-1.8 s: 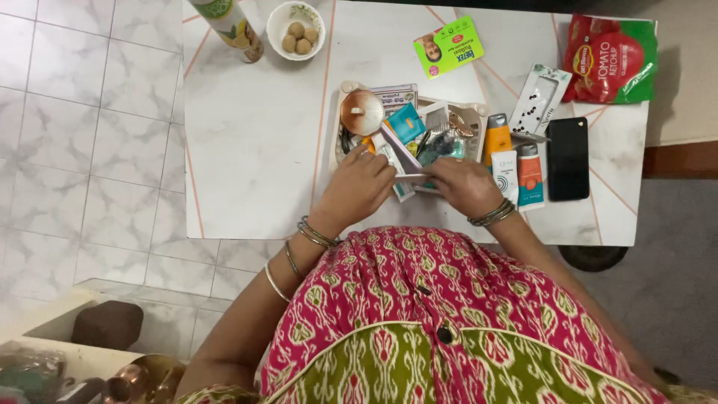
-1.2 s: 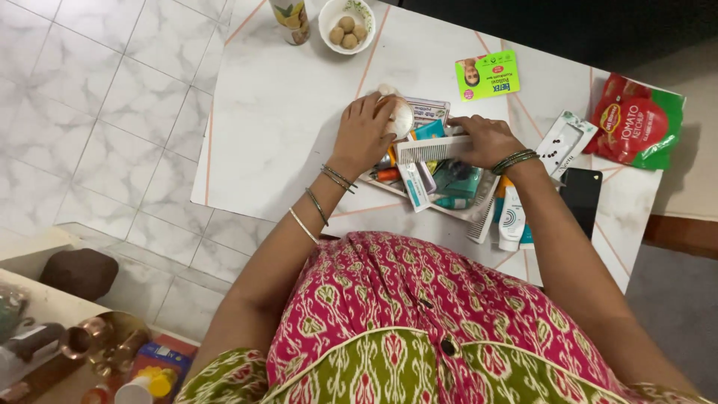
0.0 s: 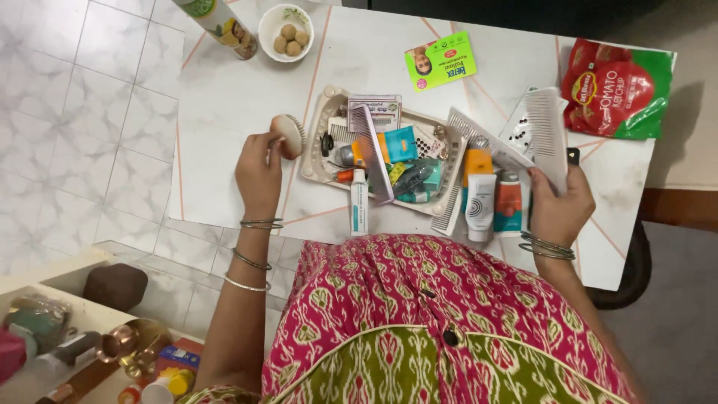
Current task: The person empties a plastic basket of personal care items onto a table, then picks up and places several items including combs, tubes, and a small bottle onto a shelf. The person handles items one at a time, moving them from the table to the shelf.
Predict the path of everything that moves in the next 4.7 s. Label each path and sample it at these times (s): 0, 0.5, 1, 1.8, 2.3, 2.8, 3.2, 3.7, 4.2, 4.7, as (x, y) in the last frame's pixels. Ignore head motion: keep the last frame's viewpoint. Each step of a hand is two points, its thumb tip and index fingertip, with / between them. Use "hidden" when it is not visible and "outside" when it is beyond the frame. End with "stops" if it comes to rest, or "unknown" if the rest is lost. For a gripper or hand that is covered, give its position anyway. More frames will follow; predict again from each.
round brown and white hair brush: (288, 136) (279, 149) stops
bunch of white combs: (525, 140) (509, 159) (530, 171) (406, 143) (401, 167) (439, 178) (613, 185) (607, 183) stops
pale purple comb: (376, 154) (382, 153) (392, 166) (395, 143) (407, 179) (431, 199) hidden hidden hidden hidden
small white ointment tube: (359, 203) (359, 203) (359, 203) (359, 203) (359, 203) (359, 203) (359, 203) (359, 203) (361, 194) (330, 194)
flat printed box: (375, 113) (375, 113) (375, 113) (375, 113) (375, 113) (375, 113) (375, 113) (375, 113) (370, 112) (432, 141)
left hand: (278, 142)/(277, 135) (355, 153)/(368, 139) (375, 146)/(378, 139) (393, 161)/(403, 145) (374, 147)/(409, 147) (445, 209)/(451, 191) (457, 216)/(451, 192) (324, 193)/(312, 182) (371, 219)/(349, 208) (305, 199)/(300, 193)
right hand: (532, 170)/(548, 175) (505, 187)/(504, 179) (525, 202)/(523, 197) (424, 182)/(422, 175) (444, 168)/(455, 138) (439, 180)/(444, 159) (595, 199)/(604, 191) (619, 182)/(644, 171) (380, 121)/(385, 84) (446, 145)/(452, 141)

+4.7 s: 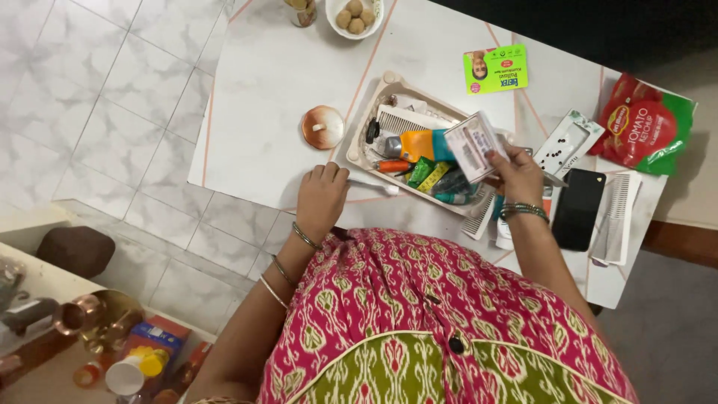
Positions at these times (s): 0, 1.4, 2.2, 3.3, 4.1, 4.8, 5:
beige comb: (406, 121) (429, 108) (618, 200) (607, 215) stops
flat printed box: (476, 147) (325, 178) stops
orange and blue tube: (417, 146) (417, 146) (417, 146) (419, 146) (522, 81) (530, 129) (530, 129)
patterned grey hair claw clip: (454, 183) (454, 183) (454, 183) (454, 183) (454, 183) (458, 181) (476, 166)
left hand: (346, 185)/(343, 178) (314, 159)/(310, 138) (487, 173)/(482, 174) (371, 169)/(366, 159) (377, 195)/(388, 183) (383, 193)/(390, 185) (396, 182)/(403, 176)
right hand: (492, 153)/(497, 150) (435, 114)/(443, 102) (610, 209)/(636, 194) (440, 154)/(437, 141) (515, 99)/(523, 68) (463, 196)/(465, 177) (484, 176)/(487, 170)

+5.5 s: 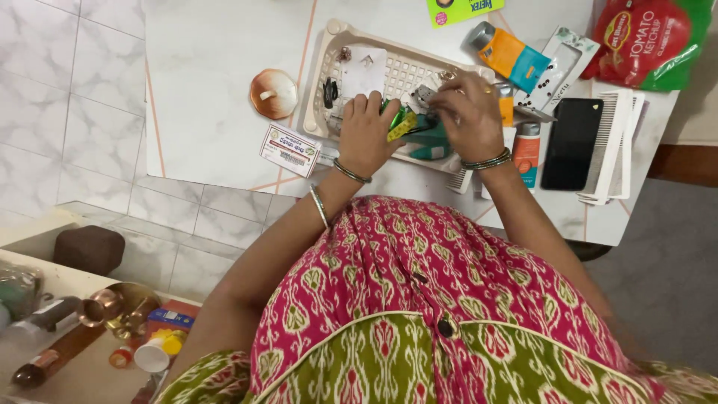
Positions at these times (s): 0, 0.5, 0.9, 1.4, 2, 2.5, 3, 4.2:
yellow packets: (403, 125) (388, 131) (404, 109) (519, 153) (529, 147) stops
teal plastic case: (429, 138) (429, 138) (429, 138) (429, 138) (399, 117) (434, 87) (530, 132) (633, 151)
green Pass Pass sachet: (395, 114) (366, 109) (368, 83) stops
patterned grey hair claw clip: (426, 103) (430, 87) stops
left hand: (401, 143)/(393, 105) (361, 124)/(362, 96) (339, 117)/(333, 87) (321, 124)/(315, 101) (248, 149)/(239, 131) (246, 145)/(236, 124) (322, 143)/(321, 119) (317, 131)/(309, 114)
right hand: (438, 112)/(435, 103) (407, 136)/(398, 122) (419, 118)/(414, 102) (534, 160)/(545, 151) (388, 141)/(396, 102) (454, 79)/(453, 80) (545, 129)/(553, 119) (464, 96)/(456, 86)

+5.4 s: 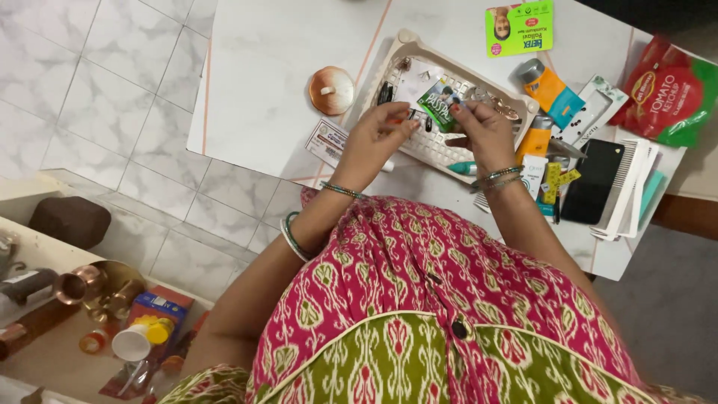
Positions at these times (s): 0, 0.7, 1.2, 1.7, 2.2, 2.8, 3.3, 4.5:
green Pass Pass sachet: (440, 105) (430, 125) (420, 122) (411, 111) (367, 87) (341, 98) (296, 104) (284, 110)
left hand: (414, 126)/(408, 109) (414, 124)/(421, 130) (393, 121)/(402, 116) (378, 115)/(388, 117) (339, 98)/(344, 101) (318, 103)/(321, 107) (278, 107)/(279, 112) (392, 121)/(389, 104)
right hand: (458, 108)/(452, 109) (461, 125)/(451, 119) (445, 129)/(436, 129) (436, 110)/(427, 109) (383, 88)/(379, 80) (353, 97)/(348, 89) (464, 92)/(460, 86) (476, 129)/(502, 98)

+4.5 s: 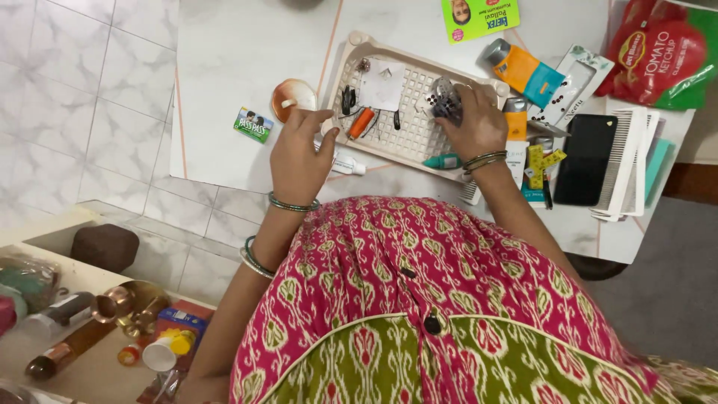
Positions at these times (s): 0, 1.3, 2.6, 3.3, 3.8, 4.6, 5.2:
patterned grey hair claw clip: (444, 100) (363, 153) (217, 106) (259, 74) (239, 75) stops
orange thread spool: (360, 123) (360, 123) (360, 123) (369, 124) (393, 119) (338, 150) (307, 147)
left hand: (333, 129)/(327, 113) (363, 133)/(377, 140) (220, 92)/(217, 88) (277, 92)/(246, 53) (285, 86)/(274, 60) (314, 149)/(326, 132) (301, 142)/(288, 140)
right hand: (439, 122)/(459, 88) (484, 111)/(485, 104) (394, 101)/(410, 86) (371, 132)/(360, 112) (400, 116)/(387, 114) (368, 146)/(369, 134) (392, 132)/(390, 139)

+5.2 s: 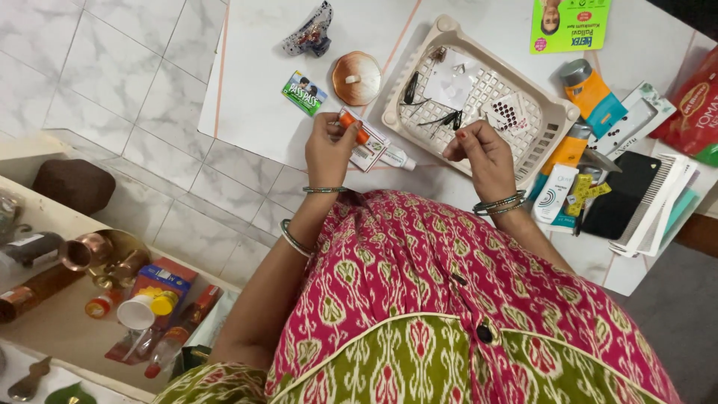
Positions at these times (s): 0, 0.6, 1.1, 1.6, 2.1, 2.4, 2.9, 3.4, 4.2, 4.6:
white earring card: (451, 80) (451, 80) (435, 80) (468, 101) (331, 101) (263, 110) (268, 107) (265, 102) stops
small bronze hair clip: (438, 54) (438, 54) (438, 54) (438, 54) (438, 54) (430, 58) (433, 101) (356, 126) (360, 113) (360, 113)
left hand: (357, 123)/(341, 117) (335, 135)/(320, 117) (355, 131)/(348, 112) (411, 142)/(404, 124) (313, 120)/(311, 115) (253, 128)/(250, 126) (262, 125)/(248, 116) (253, 133)/(227, 117) (300, 120)/(292, 95) (368, 152)/(367, 132)
right hand: (463, 134)/(456, 141) (458, 108)/(481, 98) (432, 110)/(454, 75) (486, 114)/(483, 129) (436, 63)/(446, 50) (429, 65)/(434, 52) (437, 113)/(430, 86) (350, 137)/(357, 124) (446, 123)/(466, 122) (449, 122)/(458, 121)

